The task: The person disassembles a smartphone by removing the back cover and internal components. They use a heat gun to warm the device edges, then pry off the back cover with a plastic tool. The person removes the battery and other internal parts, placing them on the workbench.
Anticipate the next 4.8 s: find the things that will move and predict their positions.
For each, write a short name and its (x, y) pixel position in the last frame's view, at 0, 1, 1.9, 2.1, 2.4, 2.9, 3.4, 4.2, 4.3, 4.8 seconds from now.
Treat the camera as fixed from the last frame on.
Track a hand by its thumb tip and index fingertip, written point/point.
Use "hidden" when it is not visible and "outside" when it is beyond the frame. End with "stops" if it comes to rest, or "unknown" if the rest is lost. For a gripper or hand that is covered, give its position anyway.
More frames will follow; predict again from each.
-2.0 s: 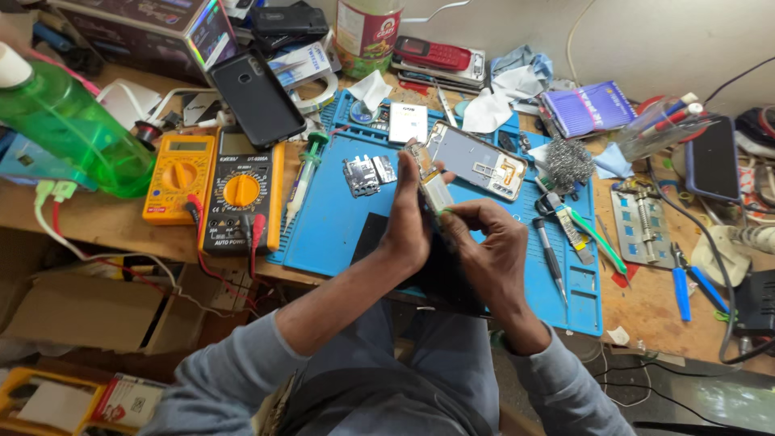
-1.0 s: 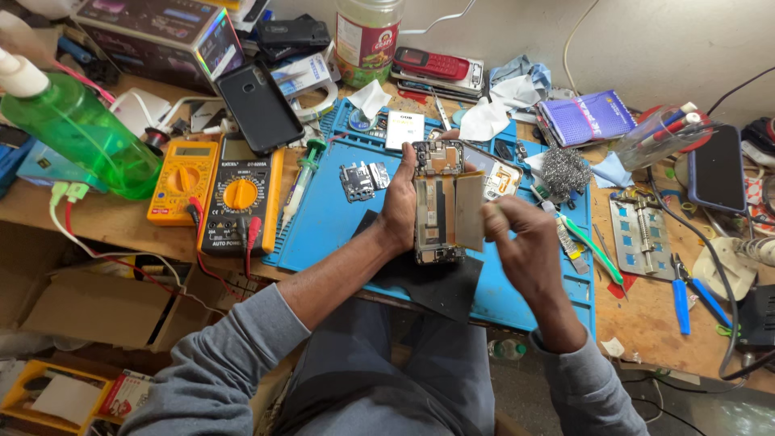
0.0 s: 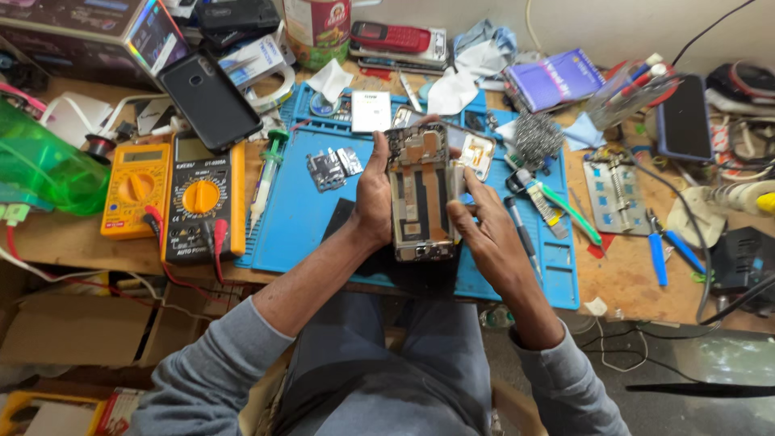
smartphone with exposed internals: (421, 194) (387, 198) (391, 201) (385, 204) (389, 205) (385, 195) (384, 203) stops
silver phone battery with yellow edge: (460, 188) (547, 177) (539, 183) (558, 180) (566, 182) stops
left hand: (376, 130)/(437, 116) (336, 147)/(378, 125) (338, 150)/(384, 129) (330, 147)/(375, 123) (332, 150)/(381, 126) (332, 153)/(387, 126) (327, 151)/(381, 130) (341, 149)/(392, 130) (343, 148)/(393, 131) (345, 142)/(400, 134)
right hand: (452, 202)/(466, 165) (554, 195)/(566, 183) (573, 165)/(587, 135) (585, 166)/(595, 141) (438, 198)/(436, 196) (374, 201)/(391, 214) (394, 194)/(403, 208) (373, 241)/(396, 248) (378, 241)/(400, 250) (397, 233)/(415, 240)

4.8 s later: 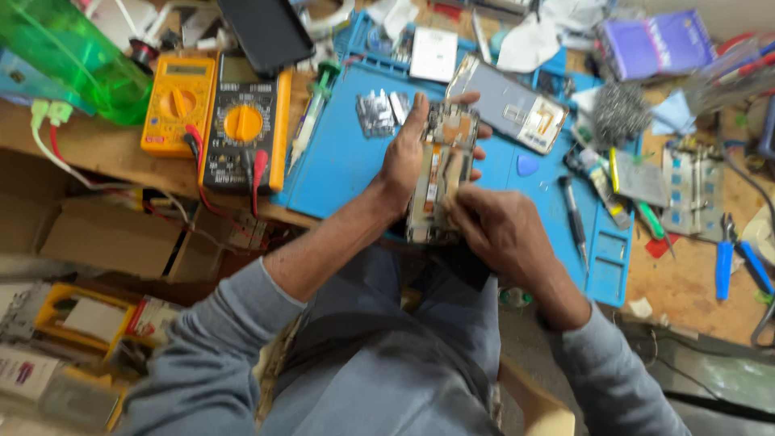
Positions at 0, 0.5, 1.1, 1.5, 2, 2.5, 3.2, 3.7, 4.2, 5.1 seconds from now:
smartphone with exposed internals: (441, 176) (441, 178) (453, 168) (437, 172) (443, 201) (449, 196) (449, 203) (449, 207) stops
blue plastic pry pick: (527, 165) (527, 165) (527, 165) (527, 165) (527, 165) (527, 165) (512, 172) (490, 183) (481, 187) (480, 186)
left hand: (413, 97)/(474, 97) (403, 101)/(464, 95) (460, 162)/(459, 128) (451, 176)/(466, 138) (438, 204)/(446, 160) (444, 216)/(455, 184) (449, 244)/(455, 207) stops
right hand: (451, 207)/(468, 216) (454, 209)/(437, 180) (480, 201)/(472, 172) (595, 219)/(606, 199) (563, 192)/(553, 185) (550, 190)/(551, 178) (517, 171)/(517, 158) (492, 188)/(492, 167) (477, 181)/(480, 168) (484, 182)/(480, 175)

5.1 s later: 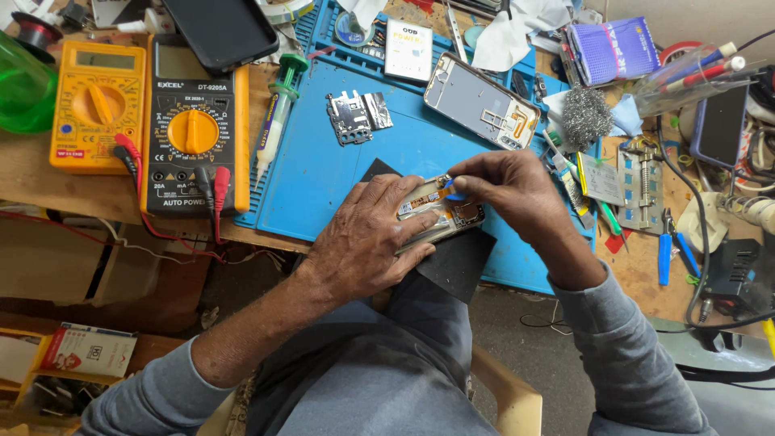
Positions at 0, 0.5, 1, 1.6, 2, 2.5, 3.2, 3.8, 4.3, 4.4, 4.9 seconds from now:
smartphone with exposed internals: (426, 214) (417, 216) (421, 213) (422, 186) (457, 128) (440, 136) (431, 128) (427, 130) (433, 131) (433, 132) (427, 118)
blue plastic pry pick: (452, 185) (486, 191) (496, 199) (513, 212) stops
left hand: (431, 253)/(435, 213) (410, 248)/(408, 186) (396, 264)/(402, 229) (417, 163)/(435, 165) (429, 143)/(441, 115) (420, 141)/(436, 113) (408, 119)/(432, 97) (409, 137)/(434, 102) (418, 154)/(429, 108) (410, 147)/(428, 104) (392, 120)/(402, 71)
right hand: (459, 183)/(454, 174) (491, 188)/(488, 174) (457, 234)/(461, 166) (468, 211)/(475, 149) (446, 161)/(467, 130) (448, 133)/(463, 93) (438, 124)/(449, 89) (433, 128)/(439, 113) (422, 157)/(432, 143) (412, 174)/(429, 159) (408, 197)/(425, 178)

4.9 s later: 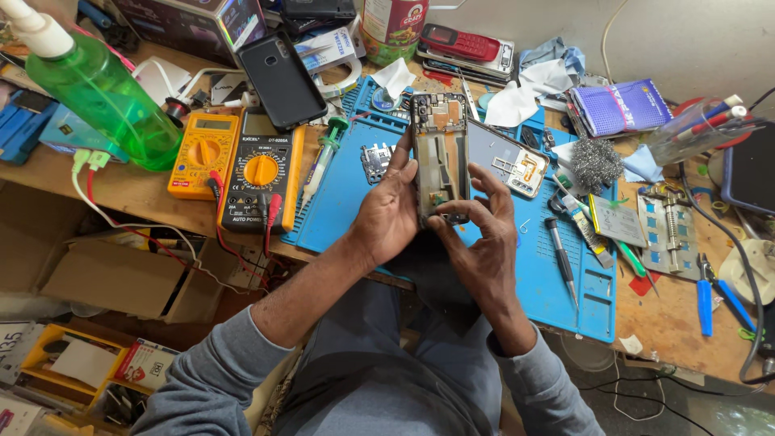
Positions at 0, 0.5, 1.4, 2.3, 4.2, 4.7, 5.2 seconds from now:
smartphone with exposed internals: (441, 160) (441, 167) (442, 168) (469, 173) (439, 173) (439, 182) (417, 154)
left hand: (411, 162)/(421, 128) (420, 170)/(423, 126) (443, 178)/(433, 129) (455, 182)/(446, 137) (413, 109)/(456, 122) (405, 114)/(454, 128) (368, 85)/(433, 88)
right hand: (427, 225)/(441, 208) (425, 232)/(442, 201) (447, 235)/(451, 210) (479, 218)/(467, 201) unknown

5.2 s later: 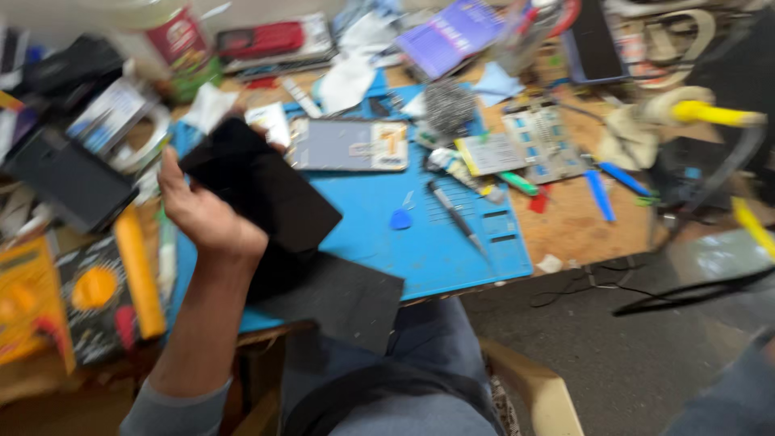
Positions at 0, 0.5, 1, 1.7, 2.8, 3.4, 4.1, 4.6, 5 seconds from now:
smartphone with exposed internals: (260, 188) (190, 161) (189, 165) (239, 162) (322, 216) (319, 226) (316, 226) (321, 223) (296, 209)
black rectangular sheet: (333, 300) (335, 263) (369, 139) (364, 127) (288, 154) stops
black heat gun: hidden hidden hidden hidden hidden (319, 170) (321, 168) (364, 142) (384, 216)
left hand: (157, 148)/(236, 114) (64, 160)/(109, 92) (59, 160)/(100, 87) (125, 142)/(179, 99) (242, 153)/(322, 139) (236, 153)/(339, 142) (214, 155)/(324, 135) (202, 150)/(335, 131) (186, 157)/(292, 140)
right hand: (654, 189)/(720, 131) (397, 287)/(370, 268) (414, 139)/(398, 114) (436, 175)/(388, 123) unknown

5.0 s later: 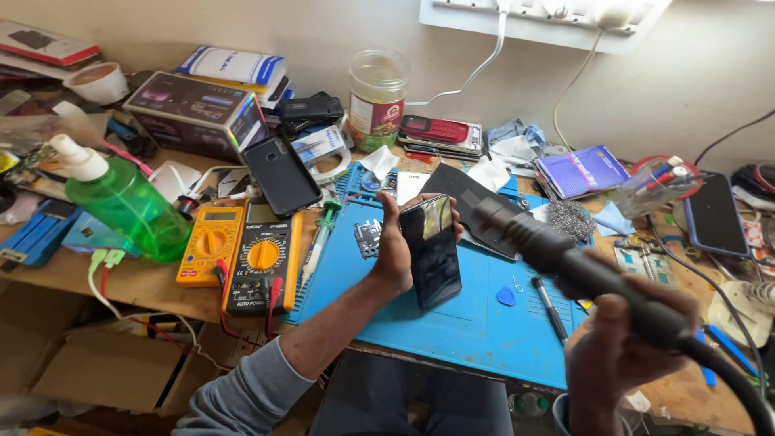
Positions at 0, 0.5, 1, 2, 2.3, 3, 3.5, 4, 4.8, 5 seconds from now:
black heat gun: (567, 264) (534, 290) (520, 297) (529, 293) (546, 288) (557, 284) (568, 279) (574, 281) (564, 287) (562, 288)
left hand: (377, 190)/(448, 204) (384, 195)/(453, 208) (394, 196)/(456, 205) (418, 200)/(455, 208) (414, 201)/(455, 211) (412, 200)/(460, 212) (409, 201)/(457, 211) (397, 197)/(455, 211) stops
right hand: (612, 309)/(635, 297) (545, 310)/(587, 293) (538, 314)/(574, 301) (541, 312)/(579, 300) (556, 299)/(600, 290) (573, 296)/(614, 285) (584, 293)/(623, 286) (589, 292)/(623, 286) (575, 299)/(607, 291) (572, 300)/(604, 292)

